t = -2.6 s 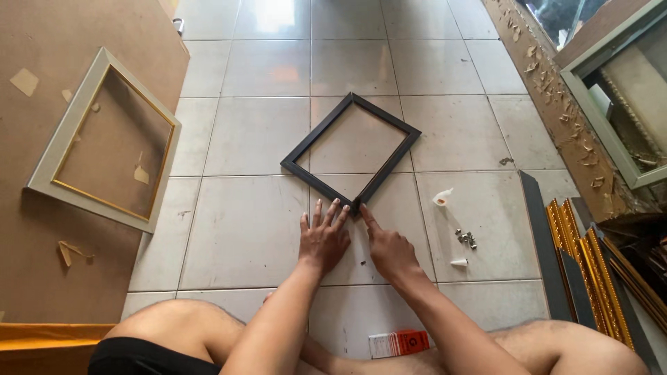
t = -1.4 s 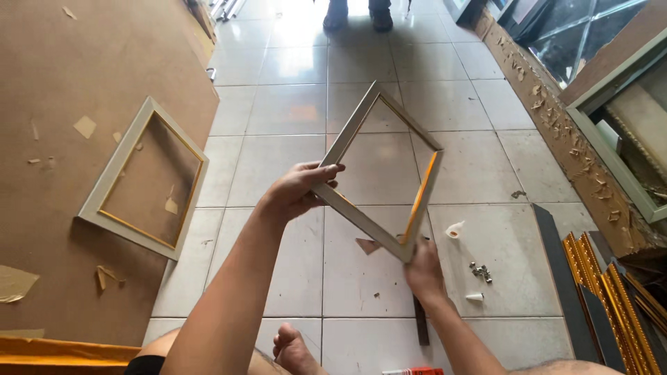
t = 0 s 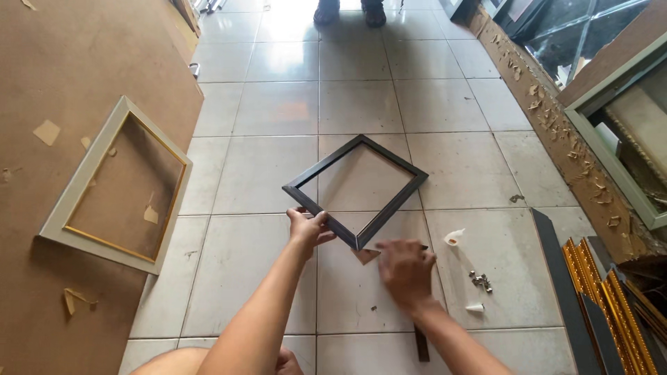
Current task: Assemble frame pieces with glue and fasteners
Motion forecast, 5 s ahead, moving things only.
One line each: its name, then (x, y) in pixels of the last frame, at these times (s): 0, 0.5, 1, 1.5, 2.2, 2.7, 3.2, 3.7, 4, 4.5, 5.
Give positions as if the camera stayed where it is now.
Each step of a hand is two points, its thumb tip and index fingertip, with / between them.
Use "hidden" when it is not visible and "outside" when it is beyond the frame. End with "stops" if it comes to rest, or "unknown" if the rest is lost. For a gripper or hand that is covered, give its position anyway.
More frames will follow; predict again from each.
left hand: (326, 212)/(305, 209) (334, 252)/(344, 233) (335, 271)/(352, 243) (338, 280)/(353, 252) (338, 280)/(353, 251) (350, 258)/(353, 248) (351, 261)/(352, 251) (358, 267)/(353, 249) stops
right hand: (378, 259)/(380, 250) (371, 281)/(363, 264) (378, 280)/(367, 261) (385, 278)/(369, 260) (377, 245)/(369, 236) (366, 256)/(362, 241) stops

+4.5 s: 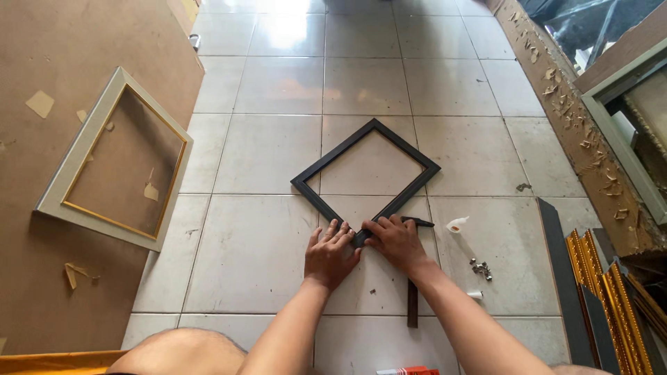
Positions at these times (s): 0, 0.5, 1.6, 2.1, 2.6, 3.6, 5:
small white glue bottle: (455, 225) (455, 225) (378, 240) (370, 248) (370, 247) (372, 250) (460, 224)
right hand: (363, 238)/(363, 224) (364, 241)/(363, 223) (372, 246)/(377, 245) (364, 250)/(369, 250) (361, 246)/(366, 250) (365, 248)/(369, 255) (458, 234)/(473, 222)

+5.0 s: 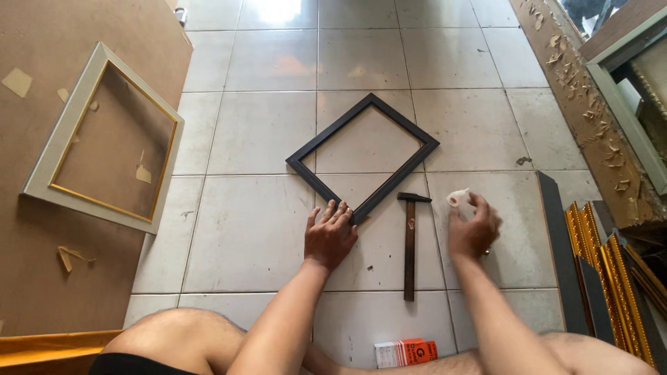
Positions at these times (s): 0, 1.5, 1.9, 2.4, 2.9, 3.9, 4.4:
black-backed rectangular picture frame: (363, 156) (364, 157) (363, 160) (363, 159) (362, 158) (353, 150) (341, 129)
left hand: (356, 227)/(352, 211) (347, 220)/(347, 213) (345, 221)/(345, 215) (344, 220)/(346, 216) (343, 220)/(345, 216) (352, 218)/(350, 198) (353, 185)/(351, 168)
right hand: (456, 210)/(471, 197) (362, 221)/(361, 201) (362, 222)/(360, 202) (361, 220)/(360, 202) (361, 222)/(360, 204) (369, 234)/(362, 221) (367, 209)/(366, 194)

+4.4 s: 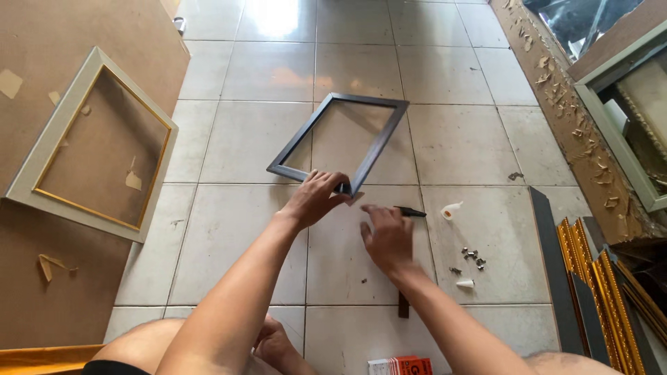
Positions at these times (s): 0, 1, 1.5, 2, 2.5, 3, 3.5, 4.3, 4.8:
black-backed rectangular picture frame: (339, 144) (322, 135) (336, 158) (344, 163) (343, 162) (344, 168) (345, 165) stops
small brown triangular piece: (355, 198) (344, 197) (351, 223) (353, 228) hidden hidden hidden hidden hidden
left hand: (350, 199)/(348, 182) (337, 188)/(336, 177) (341, 219)/(343, 212) (336, 219)/(347, 218) (337, 243)/(347, 222) (344, 260)/(348, 234) (350, 259)/(351, 232) stops
right hand: (364, 224)/(363, 209) (352, 206)/(350, 200) (379, 236)/(358, 223) (386, 238)/(370, 220) (449, 228)/(450, 228) (468, 250)/(472, 251) (378, 217)/(377, 213) (353, 218)/(350, 194) (355, 221)/(350, 200)

